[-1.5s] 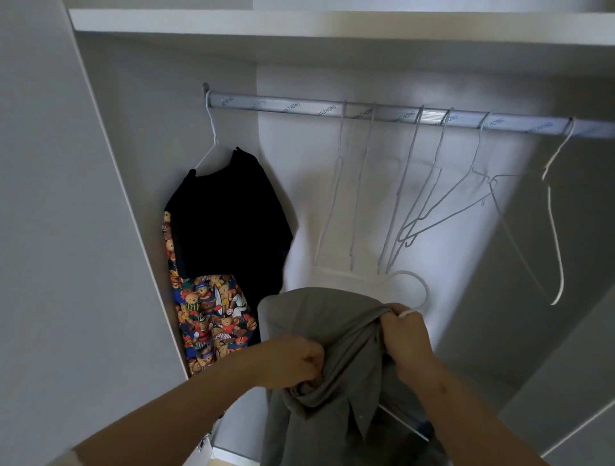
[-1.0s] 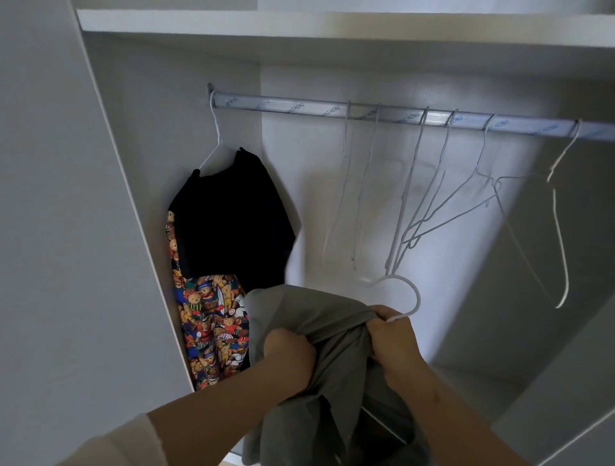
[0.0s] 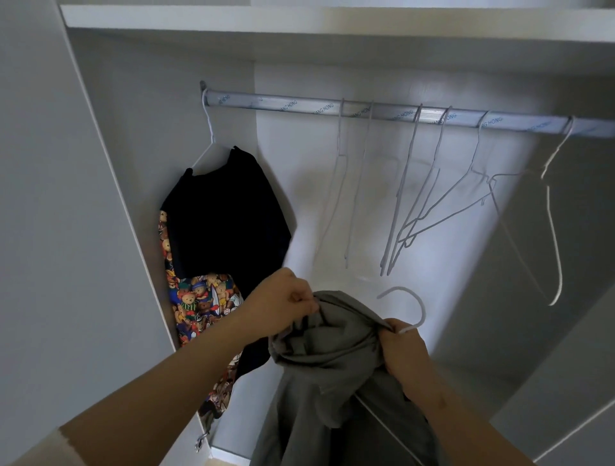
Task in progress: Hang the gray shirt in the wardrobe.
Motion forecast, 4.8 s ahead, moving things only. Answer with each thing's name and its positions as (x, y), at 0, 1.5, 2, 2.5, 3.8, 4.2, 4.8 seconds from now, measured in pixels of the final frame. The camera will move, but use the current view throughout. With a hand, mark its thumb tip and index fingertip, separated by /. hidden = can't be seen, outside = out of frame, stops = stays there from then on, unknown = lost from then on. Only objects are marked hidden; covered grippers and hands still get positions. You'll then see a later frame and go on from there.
gray shirt: (336, 384) (331, 374) (335, 370) (334, 381) (333, 384) (330, 382) (332, 388)
white clothes hanger: (389, 344) (381, 325) (393, 325) (387, 333) (365, 342) (380, 342) (380, 343)
left hand: (317, 300)/(309, 306) (307, 305)/(315, 297) (332, 328)/(315, 321) (314, 321)/(315, 319) (311, 293)/(307, 289) (292, 295)/(301, 285) (316, 343)/(318, 346)
right hand: (380, 324)/(366, 329) (369, 311)/(358, 312) (374, 307)/(362, 305) (377, 316)/(362, 312) (340, 299)/(332, 327) (370, 331)/(356, 322) (369, 336)/(351, 326)

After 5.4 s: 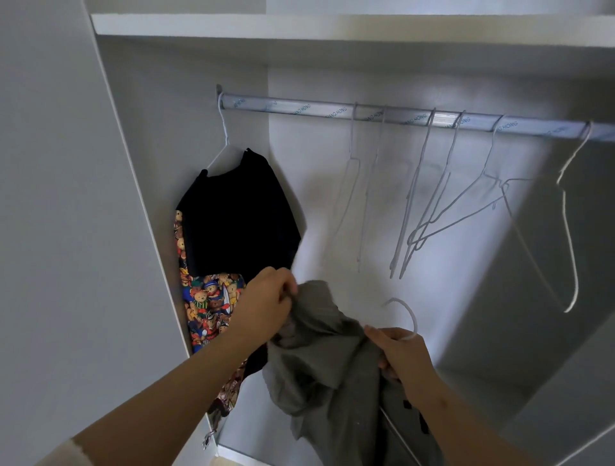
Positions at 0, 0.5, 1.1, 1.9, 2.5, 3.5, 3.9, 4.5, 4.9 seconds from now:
gray shirt: (341, 380) (340, 390) (293, 367) (271, 297) (261, 220) (251, 209) (257, 192) hidden hidden
white clothes hanger: (394, 351) (384, 341) (317, 313) (293, 244) (264, 136) (259, 119) (263, 140) hidden hidden
left hand: (287, 286)/(293, 284) (319, 309)/(327, 290) (291, 309)/(290, 312) (280, 225)/(285, 220) (253, 157)/(260, 157) (279, 138)/(286, 144) (383, 159)/(391, 160) outside unknown
right hand: (366, 327)/(367, 335) (366, 310)/(355, 328) (302, 312)/(307, 306) (289, 247)/(291, 255) (267, 143)/(262, 141) (296, 146)/(295, 150) (393, 158)/(388, 158) unknown

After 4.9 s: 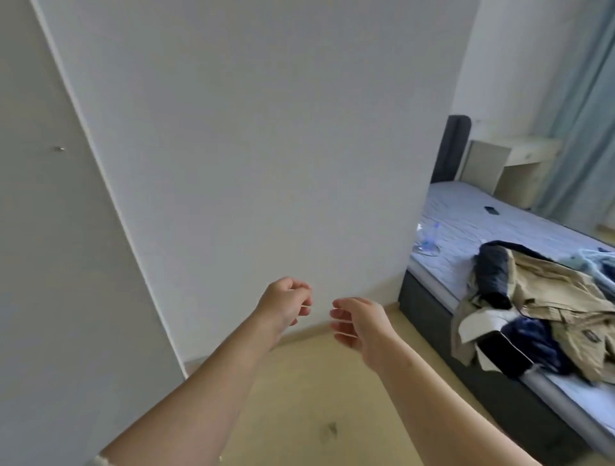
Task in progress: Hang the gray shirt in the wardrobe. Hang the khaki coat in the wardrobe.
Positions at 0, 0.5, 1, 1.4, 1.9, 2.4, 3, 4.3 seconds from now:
khaki and black coat: (548, 293) (548, 293) (548, 293) (548, 293) (567, 292) (565, 286) (575, 252) (548, 212)
left hand: (305, 288)/(311, 287) (546, 320)/(560, 321) (577, 278)/(586, 280) (555, 264)/(564, 265) (529, 290)/(530, 293) (531, 281)/(538, 281) (562, 216)/(572, 221) (580, 156)/(583, 153)
right hand: (336, 304)/(331, 304) (592, 354)/(592, 351) outside (607, 288)/(606, 285) (566, 304)/(564, 302) (565, 299)/(561, 303) (591, 221)/(582, 221) (592, 196)/(589, 197)

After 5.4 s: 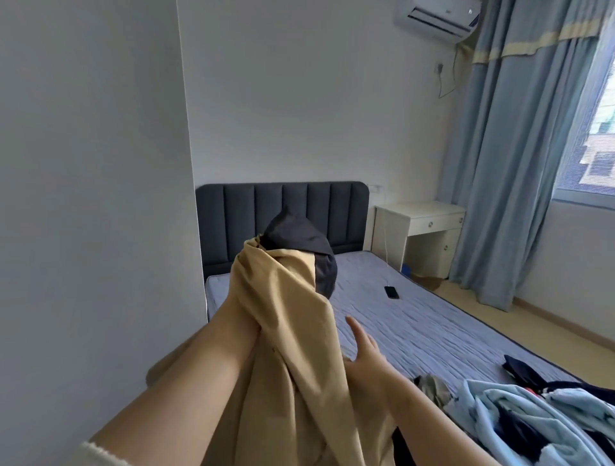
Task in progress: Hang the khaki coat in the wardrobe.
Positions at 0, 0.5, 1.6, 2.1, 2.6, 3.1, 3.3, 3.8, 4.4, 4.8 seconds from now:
khaki and black coat: (288, 356) (205, 379) hidden hidden hidden hidden hidden hidden hidden hidden
left hand: (262, 248)/(256, 249) (158, 256)/(153, 256) unknown
right hand: (321, 356)/(344, 311) (263, 300)/(253, 302) unknown

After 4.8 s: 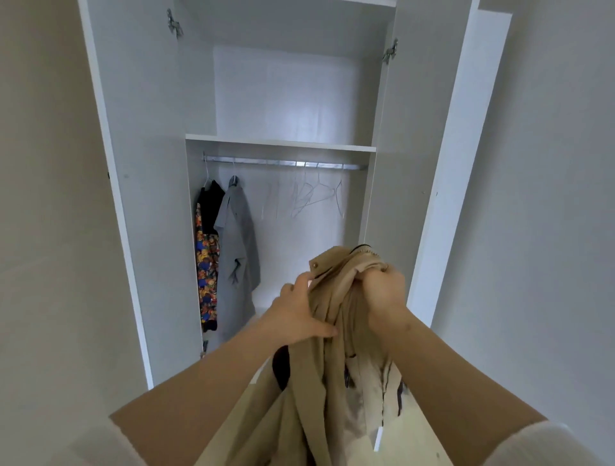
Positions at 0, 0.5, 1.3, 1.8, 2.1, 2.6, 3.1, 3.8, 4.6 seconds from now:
khaki and black coat: (327, 365) (316, 385) (353, 363) (346, 338) (318, 294) (257, 253) (255, 228) (249, 221) (229, 212)
left hand: (338, 330)/(318, 278) (285, 288)/(289, 289) (344, 301)/(328, 292) (290, 307)/(287, 313) (287, 237)/(289, 244) (276, 203)/(274, 212) (240, 227)/(235, 225) (228, 206)/(230, 212) (226, 186)/(231, 187)
right hand: (361, 268)/(352, 266) (375, 297)/(390, 277) (385, 270)/(365, 266) (387, 262)/(377, 262) (358, 251)/(355, 250) (268, 223)/(267, 227) (259, 184)/(256, 187) (258, 192)/(255, 193) (265, 199)/(270, 190)

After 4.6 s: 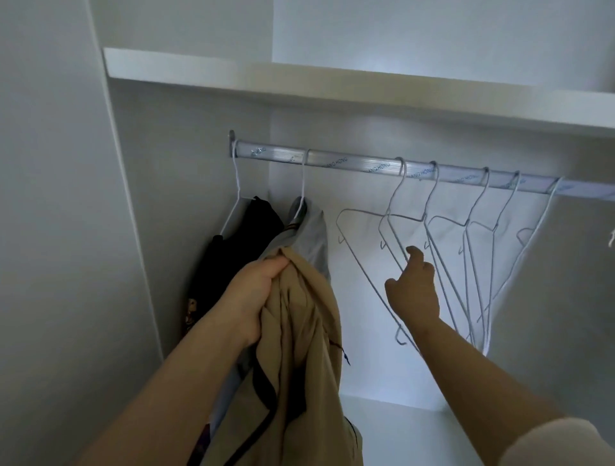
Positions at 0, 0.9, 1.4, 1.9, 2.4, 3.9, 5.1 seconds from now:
khaki and black coat: (293, 370) outside outside outside outside outside outside
white clothes hanger: (380, 259) (419, 395) outside outside outside outside outside
left hand: (289, 255)/(303, 264) (328, 328)/(346, 343) (325, 444)/(318, 432) outside/(408, 461) outside outside outside/(468, 461)
right hand: (394, 281)/(407, 251) (423, 406)/(437, 421) outside outside outside outside outside

